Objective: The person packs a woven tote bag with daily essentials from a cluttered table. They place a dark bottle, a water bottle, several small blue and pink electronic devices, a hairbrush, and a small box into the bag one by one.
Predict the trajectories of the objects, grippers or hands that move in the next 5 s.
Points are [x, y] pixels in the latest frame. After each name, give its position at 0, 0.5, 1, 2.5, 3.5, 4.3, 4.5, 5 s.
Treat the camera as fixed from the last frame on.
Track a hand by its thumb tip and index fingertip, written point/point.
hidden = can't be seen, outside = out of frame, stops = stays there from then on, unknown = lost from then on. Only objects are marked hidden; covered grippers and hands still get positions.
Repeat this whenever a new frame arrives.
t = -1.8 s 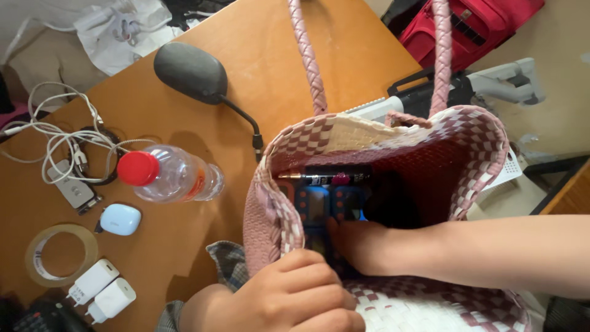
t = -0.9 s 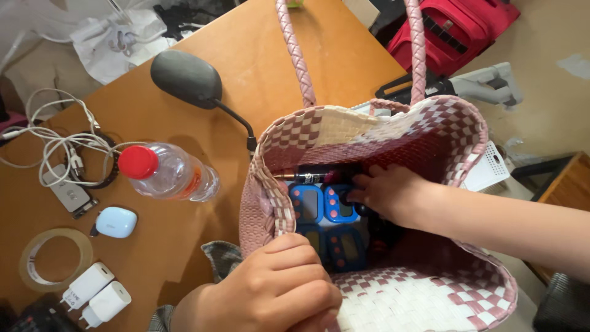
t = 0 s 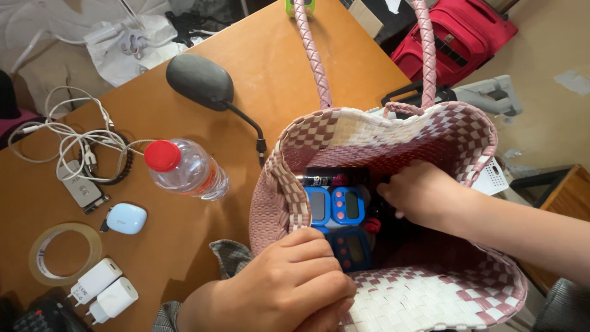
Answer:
pink and white woven tote bag: [383, 219] [388, 223] [387, 217] [400, 225] [376, 214] [370, 211] [369, 211] [376, 215]
black game controller: [392, 221] [394, 212] [406, 218] [406, 218] [385, 230] [392, 214] [391, 216] [396, 221]
left hand: [349, 300]/[343, 294] [356, 299]/[343, 291] [367, 236]/[358, 229] [314, 211]/[315, 189] [343, 255]/[332, 240] [337, 260]/[327, 243] [337, 261]/[327, 242] [339, 256]/[329, 237]
right hand: [399, 206]/[391, 195] [402, 202]/[402, 202] [496, 251]/[492, 251] [513, 246]/[498, 248] [367, 200]/[362, 185] [376, 179]/[369, 161] [372, 184]/[367, 159] [401, 216]/[386, 191]

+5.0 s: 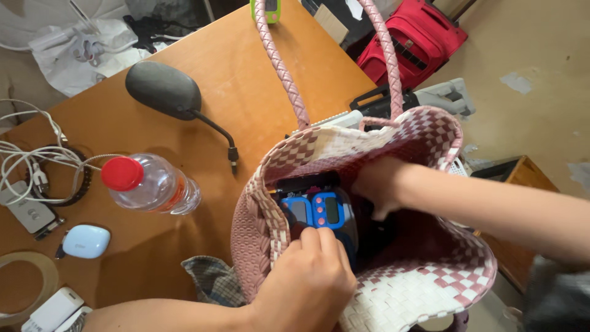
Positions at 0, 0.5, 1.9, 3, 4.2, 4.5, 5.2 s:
pink and white woven tote bag: [360, 224] [362, 224] [390, 228] [391, 225] [387, 217] [410, 215] [372, 221]
dark bottle with red cap: hidden hidden [449, 229] [512, 213] [508, 213] outside [431, 200]
black game controller: [373, 226] [373, 226] hidden [389, 221] [430, 236] stops
left hand: [327, 268]/[316, 250] [324, 270]/[313, 252] [424, 258]/[433, 213] [366, 206]/[367, 205] [399, 212]/[399, 202] [560, 235]/[559, 170] [402, 204]/[424, 192]
right hand: [380, 219]/[364, 195] [400, 217]/[386, 202] [403, 245]/[399, 190] [461, 218]/[467, 214] [471, 214]/[472, 212] outside [510, 209]/[463, 229]

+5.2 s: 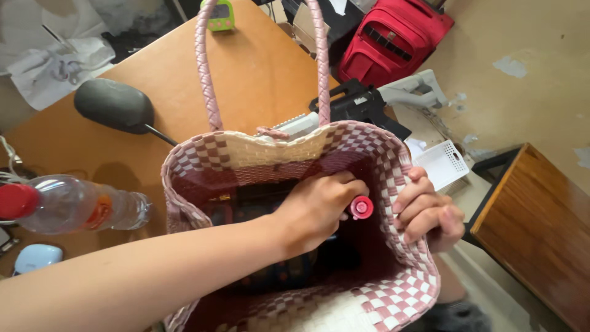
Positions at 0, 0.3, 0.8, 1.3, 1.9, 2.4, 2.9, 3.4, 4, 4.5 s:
pink and white woven tote bag: [300, 231] [305, 229] [306, 230] [301, 230] [299, 226] [299, 227] [296, 259] [297, 253] [292, 280] [292, 280]
clear water bottle with red cap: [74, 205] [74, 205] [74, 205] [74, 205] [74, 205] [74, 205] [74, 205] [93, 205] outside [321, 234]
dark spray bottle with gold top: [256, 193] [256, 193] [258, 195] [304, 195] [336, 220] [365, 243] [351, 245] stops
left hand: [340, 211]/[362, 198] [355, 199]/[353, 202] [291, 206]/[291, 200] [284, 202]/[290, 184] [357, 229]/[360, 212] [347, 228]/[353, 222] [109, 218]/[91, 187] [115, 192]/[43, 169] unknown
right hand: [443, 214]/[403, 236] [450, 214]/[408, 239] [455, 214]/[414, 239] [450, 216]/[407, 240] [449, 217]/[406, 241] [441, 211]/[399, 234] [311, 244]/[314, 229] [177, 264]/[140, 255] [196, 276]/[129, 181] [345, 196]/[323, 171]

